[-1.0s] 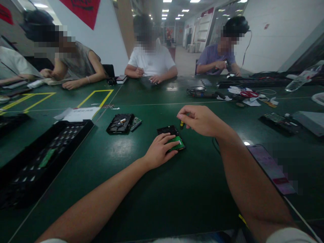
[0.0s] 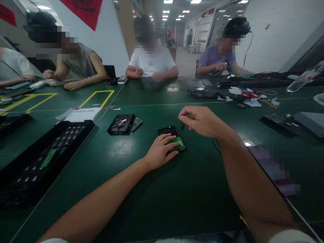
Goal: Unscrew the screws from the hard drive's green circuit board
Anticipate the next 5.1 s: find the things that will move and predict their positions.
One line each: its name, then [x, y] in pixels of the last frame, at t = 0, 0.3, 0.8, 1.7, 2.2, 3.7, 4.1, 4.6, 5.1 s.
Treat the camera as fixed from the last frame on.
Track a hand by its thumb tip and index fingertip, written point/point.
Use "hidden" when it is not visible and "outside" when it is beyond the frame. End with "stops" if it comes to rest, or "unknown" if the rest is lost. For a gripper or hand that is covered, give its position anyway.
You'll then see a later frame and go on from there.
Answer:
right hand: [180, 118]/[180, 120] [182, 116]/[178, 120] [180, 117]/[181, 120] [181, 119]/[179, 120] [180, 118]/[180, 121] [179, 118]/[177, 120] [177, 116]/[178, 114] [185, 123]/[182, 113] [187, 132]/[191, 119]

